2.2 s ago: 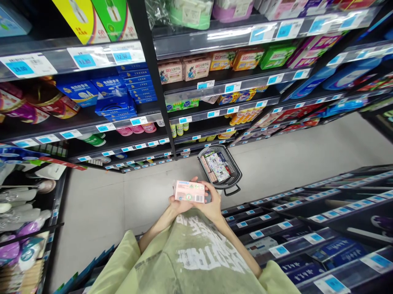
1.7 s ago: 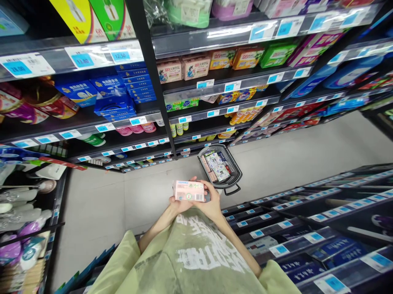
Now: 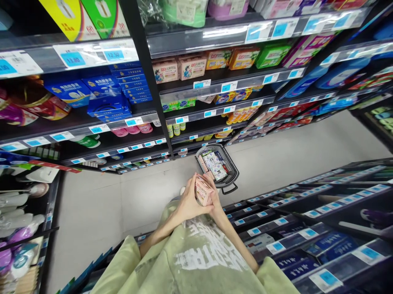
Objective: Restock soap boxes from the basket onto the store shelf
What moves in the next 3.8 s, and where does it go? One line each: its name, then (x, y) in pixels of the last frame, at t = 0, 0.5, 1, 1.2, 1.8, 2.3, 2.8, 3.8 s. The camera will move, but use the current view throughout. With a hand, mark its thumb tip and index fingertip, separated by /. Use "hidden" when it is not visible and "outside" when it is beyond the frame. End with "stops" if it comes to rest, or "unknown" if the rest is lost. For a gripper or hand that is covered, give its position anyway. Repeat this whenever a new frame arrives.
pink soap box: (203, 191) (208, 188) (214, 189) (213, 188) (220, 193) (222, 196) (221, 197) (207, 202)
left hand: (211, 208)/(196, 172) (207, 199)/(198, 173) (204, 196)/(203, 181) (203, 196)/(202, 182) (206, 200)/(206, 196) (205, 201)/(207, 202) (205, 200)/(204, 198) (204, 215)/(212, 192)
right hand: (212, 191)/(205, 175) (224, 181)/(204, 174) (230, 185)/(207, 176) (227, 185)/(207, 176) (231, 185)/(209, 179) (232, 188)/(218, 182) (234, 189)/(218, 183) (210, 191)/(202, 189)

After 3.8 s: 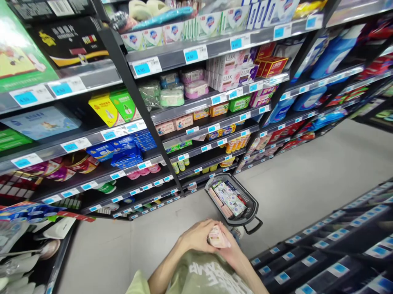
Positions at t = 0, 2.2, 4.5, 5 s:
pink soap box: (218, 238) (166, 129) stops
left hand: (217, 255)/(222, 226) (168, 132)/(172, 123) unknown
right hand: (218, 224)/(211, 223) (218, 223)/(212, 222) (249, 250)/(252, 253) (252, 239)/(253, 243)

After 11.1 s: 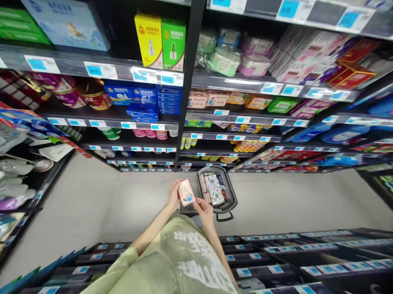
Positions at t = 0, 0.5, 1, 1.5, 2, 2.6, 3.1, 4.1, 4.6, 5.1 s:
pink soap box: (186, 193) (180, 211) (184, 224) (186, 226) (187, 226) (188, 224) (192, 219) (200, 206) stops
left hand: (181, 182)/(183, 182) (178, 194)/(178, 196) (196, 206)/(194, 210) (199, 227)/(198, 217) (199, 225)/(199, 214) (200, 224)/(199, 208) (198, 226)/(201, 205) (190, 195)/(189, 201) (190, 198)/(187, 207) (188, 197)/(186, 206)
right hand: (194, 203)/(195, 200) (184, 224)/(186, 213) (196, 213)/(194, 212) (201, 214)/(201, 215) (201, 217)/(200, 221) (200, 212)/(200, 215) (203, 207)/(201, 211) (217, 203)/(214, 208) (216, 202)/(209, 204) (215, 202)/(213, 209)

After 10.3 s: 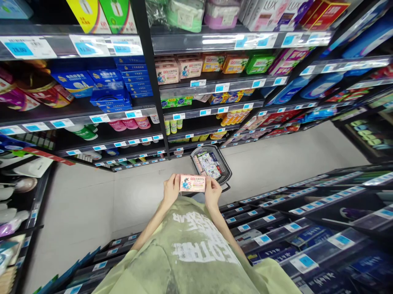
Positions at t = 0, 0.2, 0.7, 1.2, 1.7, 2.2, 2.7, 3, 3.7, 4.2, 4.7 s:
left hand: (179, 176)/(177, 184) (179, 175)/(177, 183) (180, 177)/(181, 181) (179, 176)/(180, 182) (178, 175)/(176, 183) (179, 175)/(178, 183) (179, 176)/(178, 184) (179, 175)/(178, 184) (178, 174)/(176, 184) (181, 179)/(181, 172) (186, 188)/(192, 177)

